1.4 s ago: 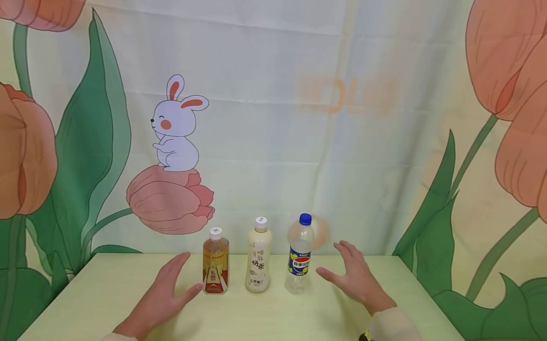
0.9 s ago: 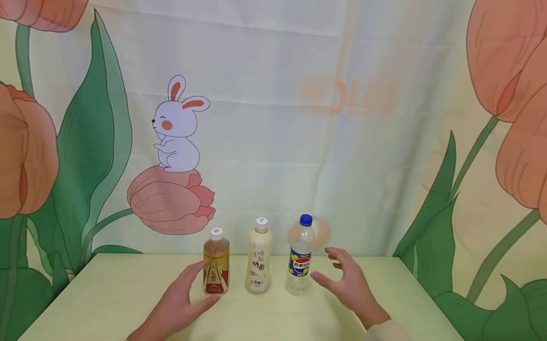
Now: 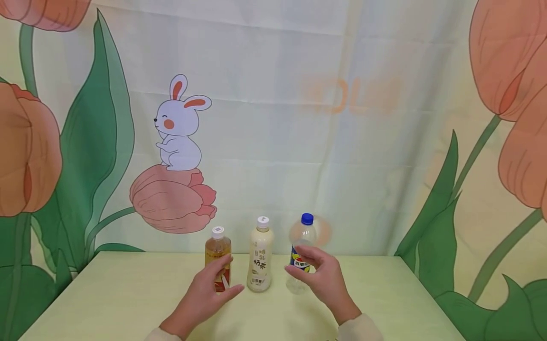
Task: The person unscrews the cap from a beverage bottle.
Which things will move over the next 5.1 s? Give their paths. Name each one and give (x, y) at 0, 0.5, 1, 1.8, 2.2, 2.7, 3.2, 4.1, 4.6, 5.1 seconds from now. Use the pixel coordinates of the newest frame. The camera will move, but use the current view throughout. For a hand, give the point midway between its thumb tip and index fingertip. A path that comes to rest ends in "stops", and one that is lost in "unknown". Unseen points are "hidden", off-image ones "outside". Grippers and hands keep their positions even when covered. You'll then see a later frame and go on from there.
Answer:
cream milk tea bottle: (260, 258) (260, 258) (260, 258) (260, 257) (260, 258) (260, 258) (259, 258) (259, 259) (260, 265) (262, 277)
white bottle cap: (263, 222) (263, 222) (263, 222) (263, 221) (263, 222) (263, 221) (262, 221) (263, 222) (265, 225) (268, 234)
left hand: (237, 258) (245, 252) (252, 246) (256, 243) (257, 244) (257, 244) (259, 244) (260, 246) (261, 252) (262, 262)
right hand: (282, 247) (272, 238) (263, 221) (255, 212) (254, 213) (255, 213) (254, 214) (254, 216) (255, 219) (256, 228)

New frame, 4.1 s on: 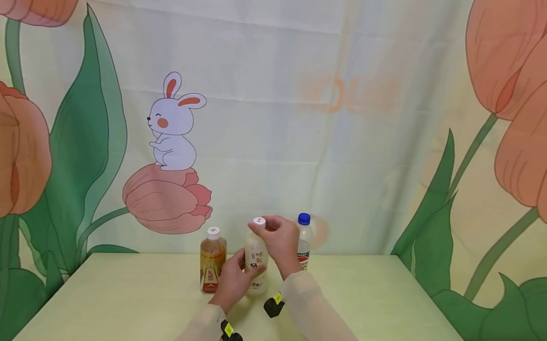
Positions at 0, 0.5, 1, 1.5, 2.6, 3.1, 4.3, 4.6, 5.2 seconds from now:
cream milk tea bottle: (256, 260) (256, 266) (258, 278) (259, 291) (261, 292) (262, 289) (259, 288) (259, 288) (261, 296)
white bottle cap: (259, 223) (261, 225) (264, 235) (265, 243) (266, 243) (268, 240) (263, 238) (265, 240) (266, 245)
left hand: (256, 246) (257, 252) (258, 262) (260, 272) (260, 273) (260, 273) (257, 272) (257, 272) (260, 275)
right hand: (250, 216) (251, 219) (252, 229) (253, 237) (255, 237) (255, 235) (253, 233) (253, 235) (254, 238)

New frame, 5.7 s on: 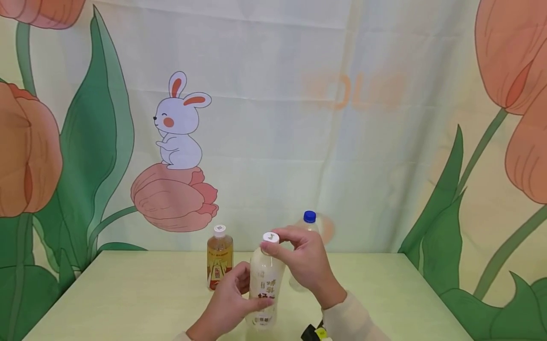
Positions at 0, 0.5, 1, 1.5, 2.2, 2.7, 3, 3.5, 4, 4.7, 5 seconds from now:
cream milk tea bottle: (266, 286) (267, 300) (267, 287) (269, 297) (265, 289) stops
white bottle cap: (271, 239) (276, 253) (271, 238) (275, 247) (269, 237) (274, 238) (271, 239) (273, 236) (273, 235) (269, 237) (268, 237)

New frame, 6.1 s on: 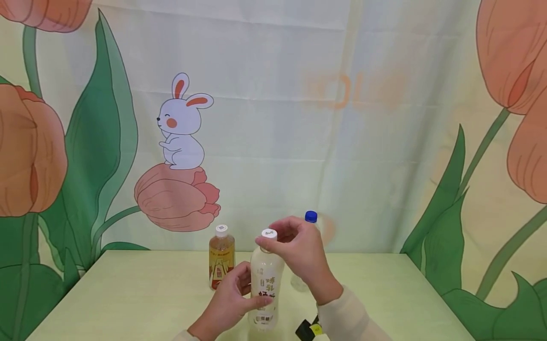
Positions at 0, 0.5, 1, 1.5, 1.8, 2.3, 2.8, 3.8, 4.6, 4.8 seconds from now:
cream milk tea bottle: (265, 284) (264, 282) (263, 270) (263, 259) (262, 255) stops
white bottle cap: (269, 234) (269, 231) (276, 237) (267, 269) (267, 284) (262, 307) (260, 313) stops
left hand: (263, 267) (262, 265) (262, 255) (259, 247) (259, 246) (262, 243) (262, 243) (259, 245) (259, 254) (272, 257)
right hand: (259, 228) (260, 225) (265, 230) (259, 258) (258, 272) (255, 292) (254, 299) (256, 293) (280, 259) (292, 244)

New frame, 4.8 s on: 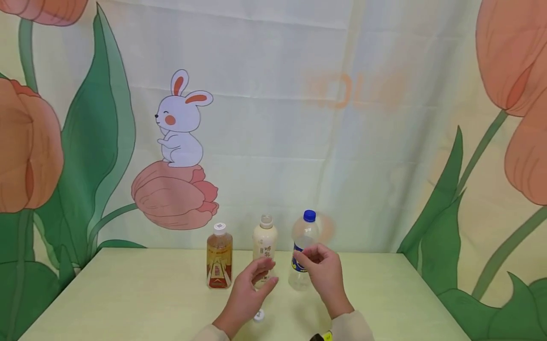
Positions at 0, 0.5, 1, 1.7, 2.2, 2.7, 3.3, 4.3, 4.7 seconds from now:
clear Pepsi bottle: (303, 252) (303, 252) (304, 251) (304, 252) (304, 252) (303, 255) (279, 273) (265, 289) (263, 291)
blue bottle cap: (309, 215) (309, 215) (310, 215) (310, 216) (310, 216) (309, 217) (288, 228) (269, 237) (265, 241)
left hand: (270, 256) (288, 247) (293, 240) (295, 240) (295, 240) (296, 245) (276, 259) (263, 272) (262, 274)
right hand: (290, 244) (303, 211) (297, 206) (296, 209) (295, 209) (294, 211) (274, 223) (256, 231) (255, 230)

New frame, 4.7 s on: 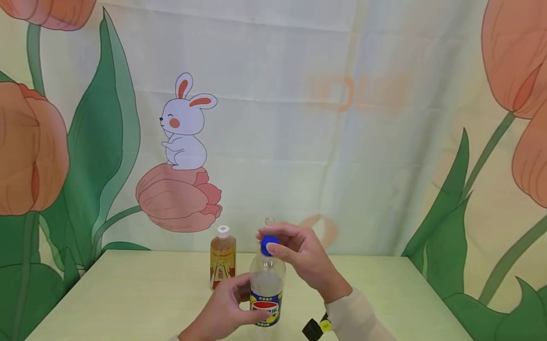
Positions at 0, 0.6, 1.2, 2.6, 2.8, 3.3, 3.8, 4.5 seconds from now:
clear Pepsi bottle: (267, 295) (265, 295) (264, 293) (263, 291) (264, 291) (262, 289) (261, 288) (269, 281)
blue bottle cap: (269, 244) (268, 243) (269, 240) (265, 240) (268, 239) (265, 238) (264, 238) (272, 232)

